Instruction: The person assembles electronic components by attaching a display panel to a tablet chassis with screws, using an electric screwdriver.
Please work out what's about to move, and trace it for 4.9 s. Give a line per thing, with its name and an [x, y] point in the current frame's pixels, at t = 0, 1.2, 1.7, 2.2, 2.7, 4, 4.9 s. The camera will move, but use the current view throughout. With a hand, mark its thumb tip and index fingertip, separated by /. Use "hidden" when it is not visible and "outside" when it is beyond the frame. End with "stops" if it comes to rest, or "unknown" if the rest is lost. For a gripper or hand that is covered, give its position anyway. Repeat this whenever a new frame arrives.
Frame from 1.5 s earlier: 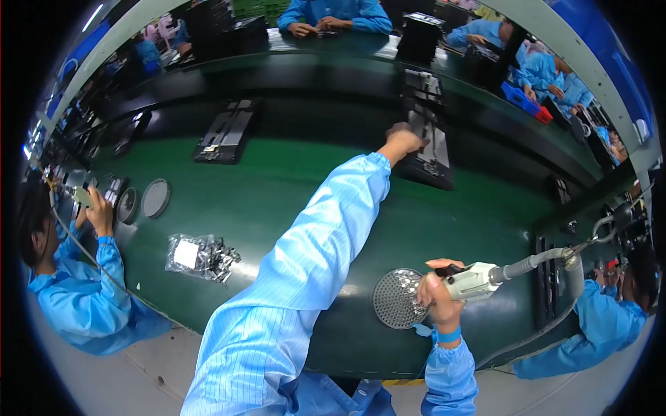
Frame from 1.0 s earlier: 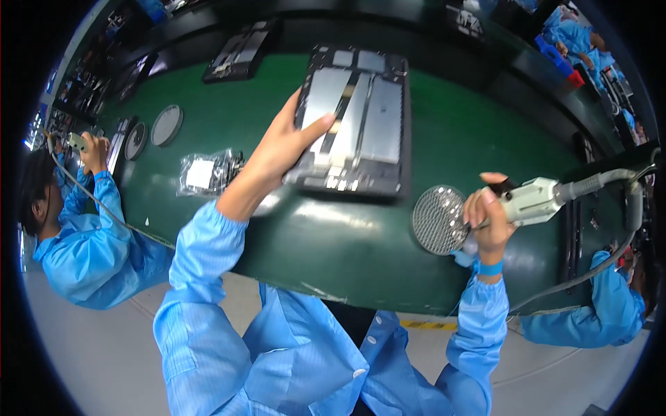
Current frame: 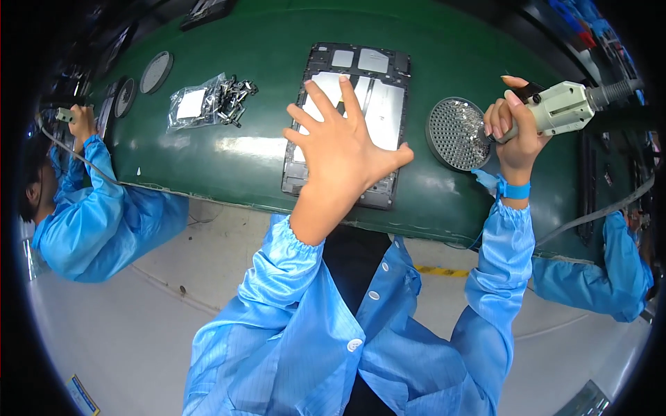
pale green electric screwdriver: [558, 109] [563, 117] [563, 116] [566, 117] [546, 85] [369, 16] [343, 11]
black tablet chassis with silver panel: [352, 123] [361, 153] stops
small metal bracket: hidden [245, 124] [344, 71] [346, 71] [343, 87] [332, 97] [331, 97]
left hand: [397, 148]/[341, 78] [243, 131]/[238, 123] [335, 71]/[335, 68] [336, 71]/[336, 68] [333, 86]/[339, 85] [323, 91]/[335, 88] [322, 91]/[334, 90]
right hand: [512, 95]/[505, 78] [525, 104]/[511, 79] [520, 105]/[510, 80] [525, 108]/[511, 79] [504, 76]/[478, 49] [345, 15]/[325, 24] [317, 17]/[302, 26]

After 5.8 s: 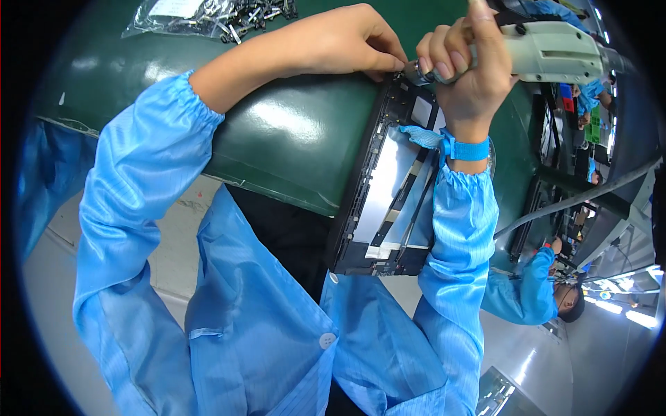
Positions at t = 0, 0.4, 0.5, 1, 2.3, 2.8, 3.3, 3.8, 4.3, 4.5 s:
pale green electric screwdriver: [543, 52] [530, 49] [571, 86] [566, 197] [558, 199] [570, 203] [586, 215] stops
black tablet chassis with silver panel: [393, 182] [393, 182] [401, 182] outside hidden hidden hidden hidden hidden hidden
left hand: [402, 66]/[401, 67] [361, 280]/[373, 221] [358, 273]/[369, 224] [412, 16]/outside [421, 55]/[418, 48] [444, 127]/[457, 110] [464, 184]/[464, 171] stops
right hand: [488, 4]/[469, 22] [483, 3]/outside [535, 38]/[516, 21] [548, 174]/[543, 158] [527, 187]/[521, 163] [545, 186]/[543, 164] [569, 199]/[573, 172] stops

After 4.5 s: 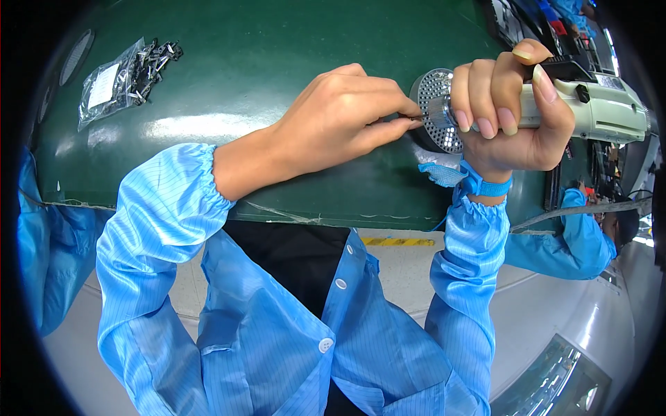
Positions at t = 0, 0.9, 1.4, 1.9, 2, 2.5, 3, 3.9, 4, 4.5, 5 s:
pale green electric screwdriver: [593, 108] [597, 110] [591, 108] [586, 100] [574, 99] [547, 93] [551, 103] [565, 94] stops
black tablet chassis with silver panel: [525, 46] [525, 46] [525, 46] [525, 46] [525, 46] outside outside [306, 128] stops
left hand: [405, 129]/[410, 116] [405, 128]/[404, 118] [401, 132]/[401, 119] [376, 96]/[386, 83] [389, 59]/[392, 43] [476, 7]/outside outside [169, 64]/[159, 53] [178, 55]/[172, 43] [162, 34]/[164, 17] [133, 32]/[143, 30]
right hand: [557, 97]/[526, 39] [556, 98]/[529, 43] [550, 87]/[513, 96] [521, 83]/[499, 47] [517, 79]/[499, 47] [500, 71]/[496, 55] [508, 82]/[501, 65] [524, 75]/[509, 48] stops

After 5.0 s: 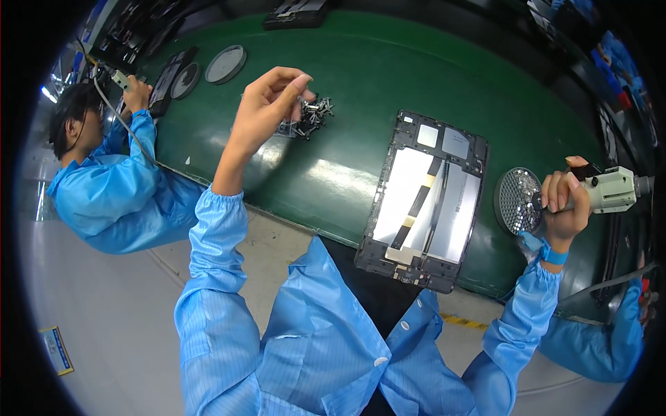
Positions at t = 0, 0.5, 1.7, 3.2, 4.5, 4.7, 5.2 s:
pale green electric screwdriver: [607, 190] [606, 190] [596, 187] [543, 163] [537, 131] [532, 126] [624, 189]
black tablet chassis with silver panel: [424, 202] [424, 202] [424, 202] [424, 202] [424, 202] [424, 202] [460, 194]
small metal bracket: [309, 79] [406, 109] [437, 158] [443, 168] [440, 157] hidden hidden
left hand: [306, 81]/[311, 81] [398, 105]/[399, 101] [428, 156]/[429, 155] [432, 166]/[441, 163] [433, 157]/[434, 157] [407, 243]/[406, 195] [412, 265]/[422, 220]
right hand: [576, 177]/[568, 154] [575, 178]/[568, 155] [539, 164]/[517, 130] [499, 132]/[464, 108] [459, 96]/[455, 135] [440, 106]/[450, 128] [589, 151]/[583, 132]

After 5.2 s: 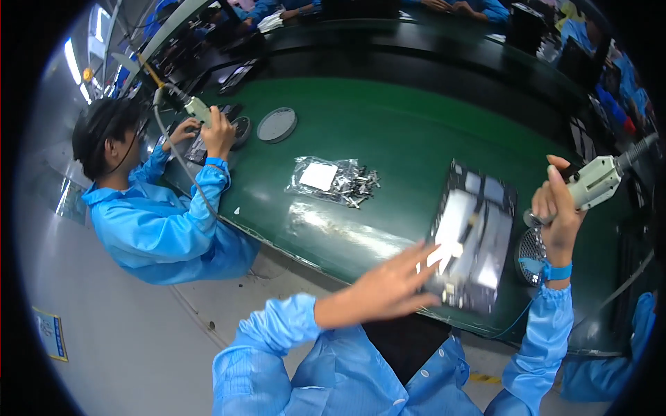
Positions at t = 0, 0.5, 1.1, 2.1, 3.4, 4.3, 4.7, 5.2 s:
pale green electric screwdriver: [591, 184] [603, 209] [591, 208] [590, 205] [594, 203] [589, 208] [598, 202] [598, 200]
black tablet chassis with silver panel: [470, 237] [461, 99] [396, 91] stops
black tablet chassis with silver panel: hidden [568, 152] [568, 152] [568, 152] [568, 152] [518, 102] [458, 210] [447, 253]
left hand: [436, 299]/[442, 258] [452, 121]/[443, 97] [464, 198]/[472, 186] unknown
right hand: [556, 170]/[551, 159] [576, 203]/[572, 199] [560, 203]/[555, 202] [564, 201]/[553, 194] [562, 198]/[557, 187] [559, 199]/[559, 191] [569, 196]/[563, 186] [571, 196]/[562, 185]

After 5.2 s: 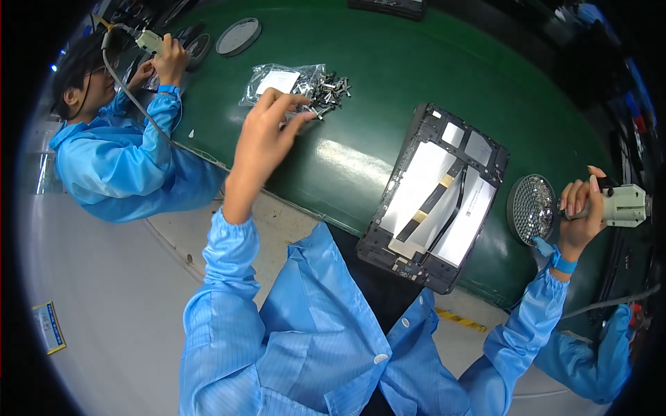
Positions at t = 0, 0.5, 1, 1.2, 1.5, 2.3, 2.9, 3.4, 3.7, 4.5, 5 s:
small metal bracket: hidden [324, 99] [310, 54] [370, 54] [442, 107] [449, 117] [439, 108] [442, 109] [441, 108] [434, 111] [434, 110]
left hand: [312, 116]/[307, 103] [322, 101]/[318, 94] [313, 57]/[319, 57] [367, 55]/[369, 56] [441, 99]/[442, 97] [448, 113]/[451, 95] [431, 101]/[426, 96] [433, 108]/[432, 102] [434, 107]/[434, 99] [425, 111]/[429, 103] [426, 107]/[430, 104]

